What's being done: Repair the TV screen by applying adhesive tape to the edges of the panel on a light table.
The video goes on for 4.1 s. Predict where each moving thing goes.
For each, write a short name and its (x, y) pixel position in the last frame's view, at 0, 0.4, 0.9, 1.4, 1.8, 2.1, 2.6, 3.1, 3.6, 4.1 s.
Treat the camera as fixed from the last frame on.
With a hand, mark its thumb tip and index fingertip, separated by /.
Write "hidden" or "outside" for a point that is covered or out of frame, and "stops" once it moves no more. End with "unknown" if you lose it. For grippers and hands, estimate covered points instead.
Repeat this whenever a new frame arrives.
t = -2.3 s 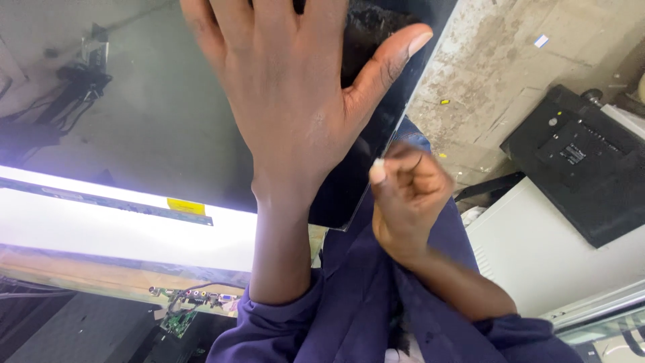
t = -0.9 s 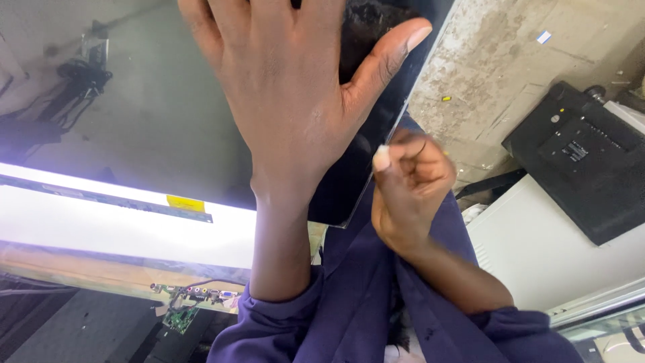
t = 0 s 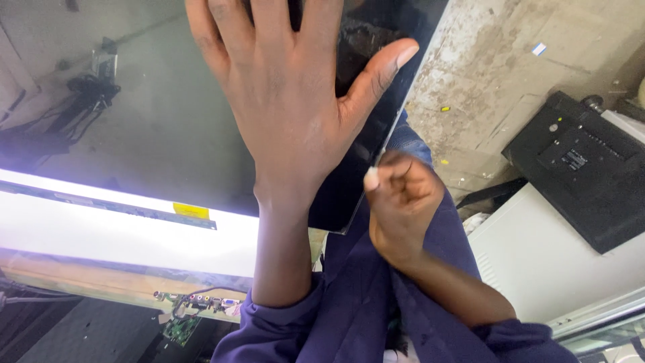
small white wad of tissue: (372, 170) (370, 177) (367, 183) (376, 163) (364, 190) (369, 175) (363, 191) (373, 169) (375, 161) (367, 176)

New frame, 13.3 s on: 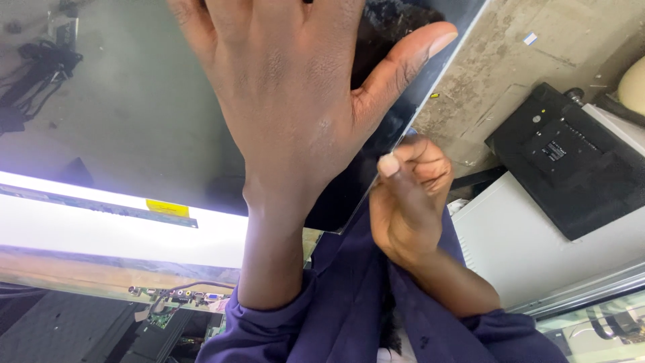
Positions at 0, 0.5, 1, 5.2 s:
small white wad of tissue: (387, 155) (369, 186) (391, 150) (372, 178)
right hand: (386, 161)/(396, 162) (366, 188)/(377, 189) (389, 157)/(398, 159) (372, 177)/(383, 180)

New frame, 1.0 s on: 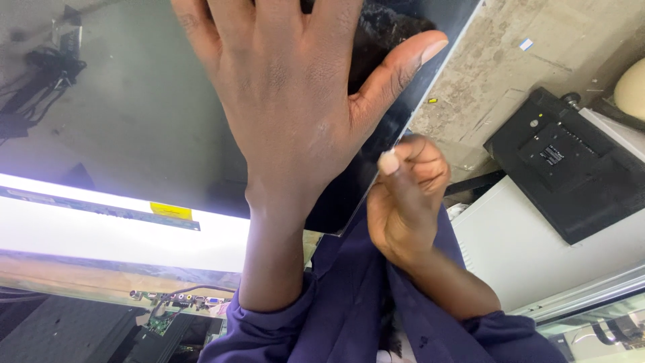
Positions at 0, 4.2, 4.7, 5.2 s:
small white wad of tissue: (388, 152) (371, 179) (373, 177) (391, 146)
right hand: (387, 159)/(395, 160) (370, 178)/(380, 181) (372, 175)/(383, 176) (385, 160)/(394, 161)

